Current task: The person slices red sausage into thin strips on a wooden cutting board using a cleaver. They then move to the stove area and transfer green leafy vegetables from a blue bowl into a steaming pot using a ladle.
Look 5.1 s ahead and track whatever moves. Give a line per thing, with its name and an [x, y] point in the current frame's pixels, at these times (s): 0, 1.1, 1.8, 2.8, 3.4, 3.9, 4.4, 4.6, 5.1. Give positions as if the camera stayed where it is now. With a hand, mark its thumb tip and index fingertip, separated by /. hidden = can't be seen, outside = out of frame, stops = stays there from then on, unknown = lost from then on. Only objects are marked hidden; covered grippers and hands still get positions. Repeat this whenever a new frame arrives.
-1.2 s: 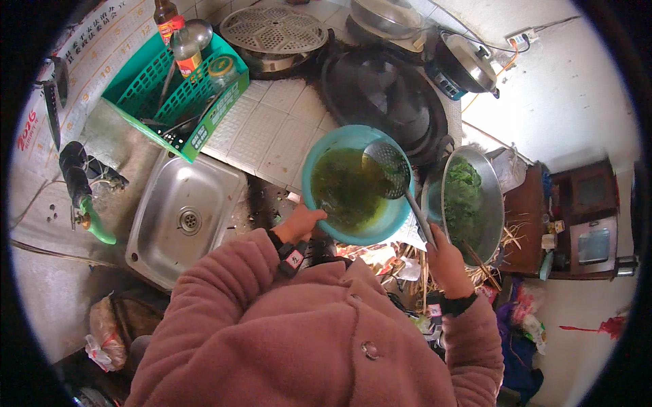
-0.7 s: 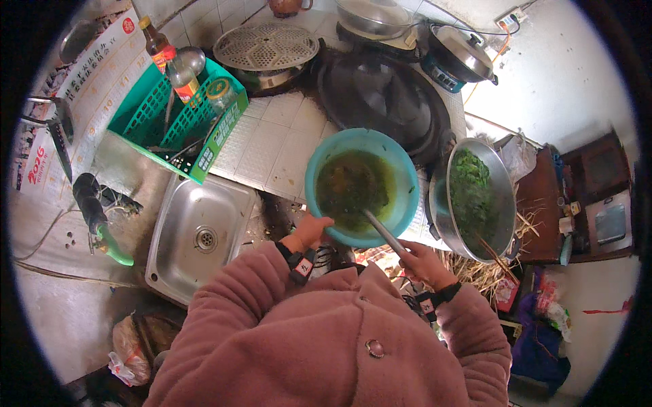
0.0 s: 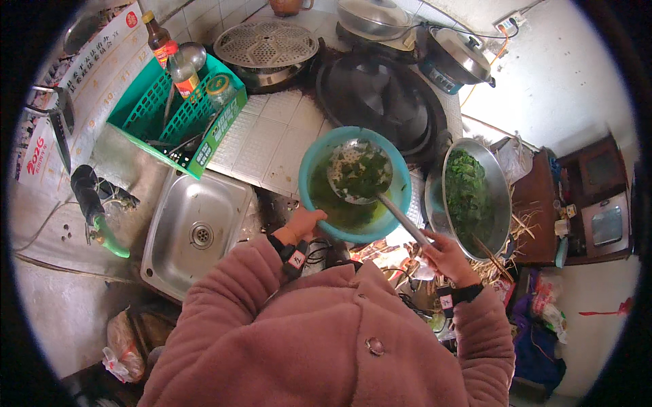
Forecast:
metal slotted ladle: [360, 173] [342, 187] [339, 184] [344, 172] [373, 171] [349, 172] [339, 180] [346, 174] [371, 149]
right hand: [423, 247]/[420, 234] [408, 239]/[403, 229] [413, 250]/[402, 244] [395, 242]/[391, 234] [429, 242]/[431, 225] [399, 240]/[400, 227] [401, 249]/[399, 238] [411, 251]/[411, 237] [435, 251]/[439, 231]

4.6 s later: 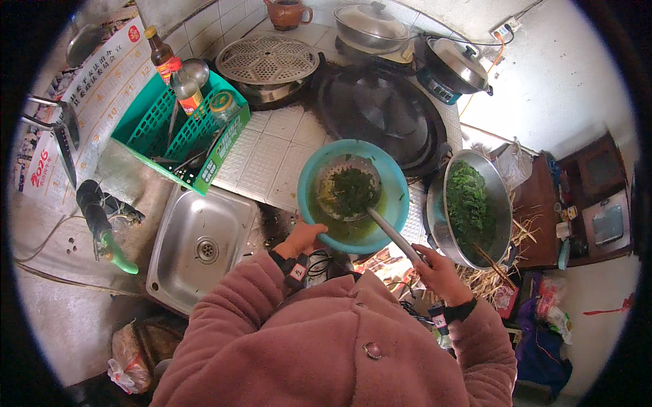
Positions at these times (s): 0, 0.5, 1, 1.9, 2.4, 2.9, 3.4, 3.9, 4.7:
teal plastic basin: [354, 196] [353, 199] [353, 198] [355, 196] [339, 192] [288, 171] [265, 170] stops
metal slotted ladle: [349, 189] [373, 165] [384, 167] [487, 178] [491, 188] [462, 201] stops
left hand: [324, 228]/[325, 215] [323, 227]/[323, 216] [325, 226]/[326, 216] [322, 224]/[322, 216] [310, 225]/[311, 216] [288, 217]/[286, 206] [245, 220]/[251, 220] outside outside
right hand: [415, 263]/[414, 249] [437, 262]/[442, 243] [448, 264]/[453, 243] [507, 280]/[519, 261] [505, 272]/[508, 262] [496, 250]/[496, 241] [394, 211]/[389, 203] [285, 286]/[295, 282] [339, 356]/[348, 344]

